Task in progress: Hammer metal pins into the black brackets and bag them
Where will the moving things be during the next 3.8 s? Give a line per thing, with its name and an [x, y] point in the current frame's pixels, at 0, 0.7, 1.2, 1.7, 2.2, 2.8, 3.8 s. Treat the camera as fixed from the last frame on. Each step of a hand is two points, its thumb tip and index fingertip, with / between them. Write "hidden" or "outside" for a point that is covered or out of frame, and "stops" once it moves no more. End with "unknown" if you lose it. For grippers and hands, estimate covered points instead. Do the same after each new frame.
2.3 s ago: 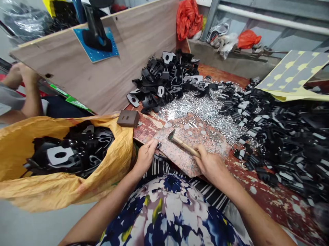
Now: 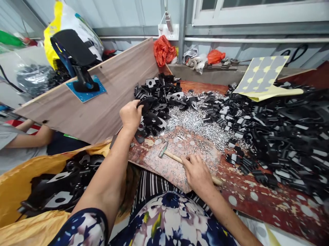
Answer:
hammer with green head and wooden handle: [186, 163] [185, 164] [182, 169] stops
black bracket with round hole: [144, 105] [170, 152] [174, 146] [175, 151] [207, 176] [205, 173] [198, 167]
small black hinge clip: hidden hidden hidden [249, 167] [239, 175] [205, 180] [198, 175]
left hand: [142, 106]/[142, 102] [171, 144]/[172, 142] [174, 155]/[170, 147] [175, 159]/[169, 158] [206, 181]/[201, 183] [207, 178]/[206, 179] [201, 176]/[192, 181]
right hand: [186, 165]/[180, 157] [187, 166]/[182, 159] [264, 181]/[257, 172] [255, 173]/[252, 163] [238, 176]/[233, 167] [210, 176]/[202, 171] [203, 178]/[200, 178]

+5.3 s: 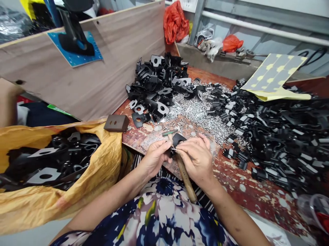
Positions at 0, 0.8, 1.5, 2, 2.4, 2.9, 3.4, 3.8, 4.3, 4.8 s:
hammer with green head and wooden handle: [180, 164] [180, 164] [198, 160] [185, 155] [184, 159] stops
black bracket with round hole: [177, 143] [154, 161] [148, 153] [148, 153] [167, 161] hidden hidden hidden hidden hidden
black bracket with shiny face: hidden hidden hidden hidden hidden hidden [174, 124] [181, 149] [180, 155] [184, 156]
small black hinge clip: hidden hidden hidden hidden hidden hidden hidden [230, 154] [228, 156] [208, 157]
left hand: [173, 143]/[173, 149] [153, 166]/[151, 154] [147, 148]/[150, 157] [145, 148]/[149, 156] [162, 148]/[166, 149] [163, 149]/[163, 150] [166, 143]/[161, 129] [179, 153]/[175, 149] [177, 159]/[174, 154] [181, 160]/[178, 156]
right hand: [180, 149]/[176, 152] [171, 163]/[170, 160] [198, 167]/[193, 152] [188, 160]/[185, 150] [170, 167]/[167, 164] [177, 109]/[176, 103] [179, 123]/[177, 117] [237, 155]/[229, 146] [231, 159]/[230, 148] [211, 157]/[206, 155]

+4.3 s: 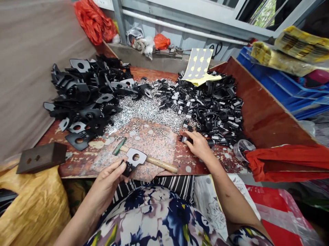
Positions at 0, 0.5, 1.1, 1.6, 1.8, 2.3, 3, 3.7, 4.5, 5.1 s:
black bracket with shiny face: [135, 159] [138, 159] [137, 158] [149, 152] [148, 155] [138, 152] [134, 152] [122, 148] [119, 147] [115, 161]
small black hinge clip: [184, 139] [165, 148] [160, 149] [150, 160] [148, 163] [137, 161] [127, 159] [119, 157] [116, 155] [108, 171]
left hand: [128, 165]/[130, 161] [131, 165]/[134, 161] [133, 164]/[134, 168] [149, 161]/[152, 162] [146, 162]/[150, 164] [137, 162]/[139, 163] [137, 160]/[129, 170] [125, 157]/[121, 165] [121, 155]/[118, 161] [105, 166]/[109, 168]
right hand: [186, 140]/[183, 132] [167, 147]/[163, 148] [159, 151]/[160, 150] [155, 153]/[147, 153] [153, 155]/[145, 154] [151, 149]/[145, 149] [134, 170]/[127, 167] [140, 112]/[140, 108] [156, 134]/[153, 132] [135, 142]/[137, 146]

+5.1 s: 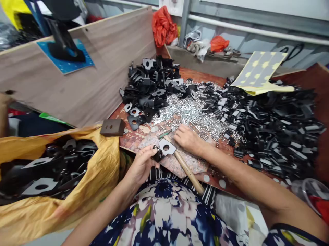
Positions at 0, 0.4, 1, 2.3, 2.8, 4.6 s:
hammer with green head and wooden handle: [182, 163] [182, 163] [182, 163] [170, 158] [181, 149] [182, 155]
black bracket with shiny face: [164, 149] [162, 148] [162, 147] [142, 151] [109, 157] hidden
left hand: [158, 150]/[158, 153] [158, 146]/[159, 151] [159, 148]/[154, 156] [140, 147]/[143, 156] [107, 156]/[113, 149] unknown
right hand: [177, 138]/[176, 141] [166, 155]/[159, 154] [155, 157]/[156, 164] [177, 161]/[167, 149] [184, 152]/[177, 143] [225, 151]/[217, 146]

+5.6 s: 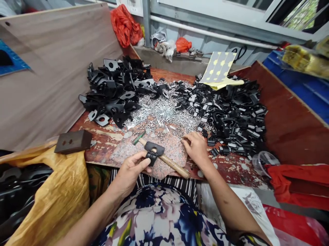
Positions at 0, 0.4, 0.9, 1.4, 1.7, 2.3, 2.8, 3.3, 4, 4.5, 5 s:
hammer with green head and wooden handle: [161, 156] [161, 156] [161, 156] [161, 156] [161, 156] [161, 156] [161, 156] [161, 152] [153, 153] [156, 156] [156, 156]
black bracket with round hole: [153, 151] [161, 150] [155, 153] [145, 152] [142, 151] [143, 148] [136, 160] [120, 161] [119, 162] [155, 143] hidden
small black hinge clip: [184, 139] [172, 147] [151, 160] [137, 161] [132, 160] [136, 160] hidden hidden hidden hidden hidden
small metal pin: hidden hidden hidden hidden [166, 129] [137, 155] hidden hidden hidden hidden hidden
left hand: [153, 159]/[153, 161] [164, 160]/[160, 165] [154, 159]/[147, 167] [139, 155]/[137, 162] [131, 154]/[133, 156] [136, 150]/[139, 152] [132, 170]/[128, 169] [113, 159]/[121, 164] [110, 159]/[120, 161] [124, 155]/[131, 153] [127, 160]/[131, 159]
right hand: [185, 140]/[182, 140] [168, 161]/[160, 160] [167, 132]/[163, 134] [160, 127]/[159, 127] [167, 128]/[164, 129] [144, 156]/[142, 159] [141, 164]/[138, 170] [163, 156]/[163, 153] [154, 157]/[149, 148] [158, 148]/[156, 149] [126, 115]/[126, 117]

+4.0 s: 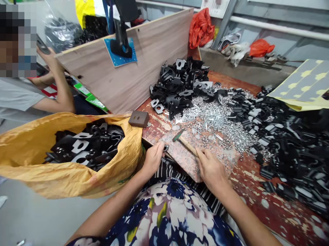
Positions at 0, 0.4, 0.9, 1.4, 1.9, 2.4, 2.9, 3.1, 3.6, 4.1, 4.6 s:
black bracket with round hole: [165, 148] [206, 145] hidden hidden hidden hidden hidden hidden hidden hidden hidden
black bracket with round hole: hidden hidden hidden [179, 143] [180, 142] [189, 154] [184, 158] [191, 166] [192, 170] [180, 158] [188, 152]
small black hinge clip: hidden hidden hidden hidden [265, 159] [194, 164] [193, 163] [198, 171] [190, 176] [176, 165] hidden
left hand: [163, 142]/[167, 148] [177, 145]/[178, 145] [177, 150]/[176, 150] [182, 152]/[178, 154] [186, 157]/[178, 146] [191, 169]/[185, 166] [180, 163]/[176, 163] [188, 175]/[185, 173] [193, 179]/[191, 178] [178, 165]/[175, 165] [190, 161]/[183, 167]
right hand: [200, 158]/[196, 147] [213, 153]/[208, 152] [184, 111]/[182, 112] [207, 158]/[202, 155] [266, 159]/[262, 154] [200, 167]/[193, 162] [200, 168]/[192, 162] [202, 170]/[196, 164] [194, 177]/[186, 167] [202, 134]/[200, 134] [198, 160]/[190, 158]

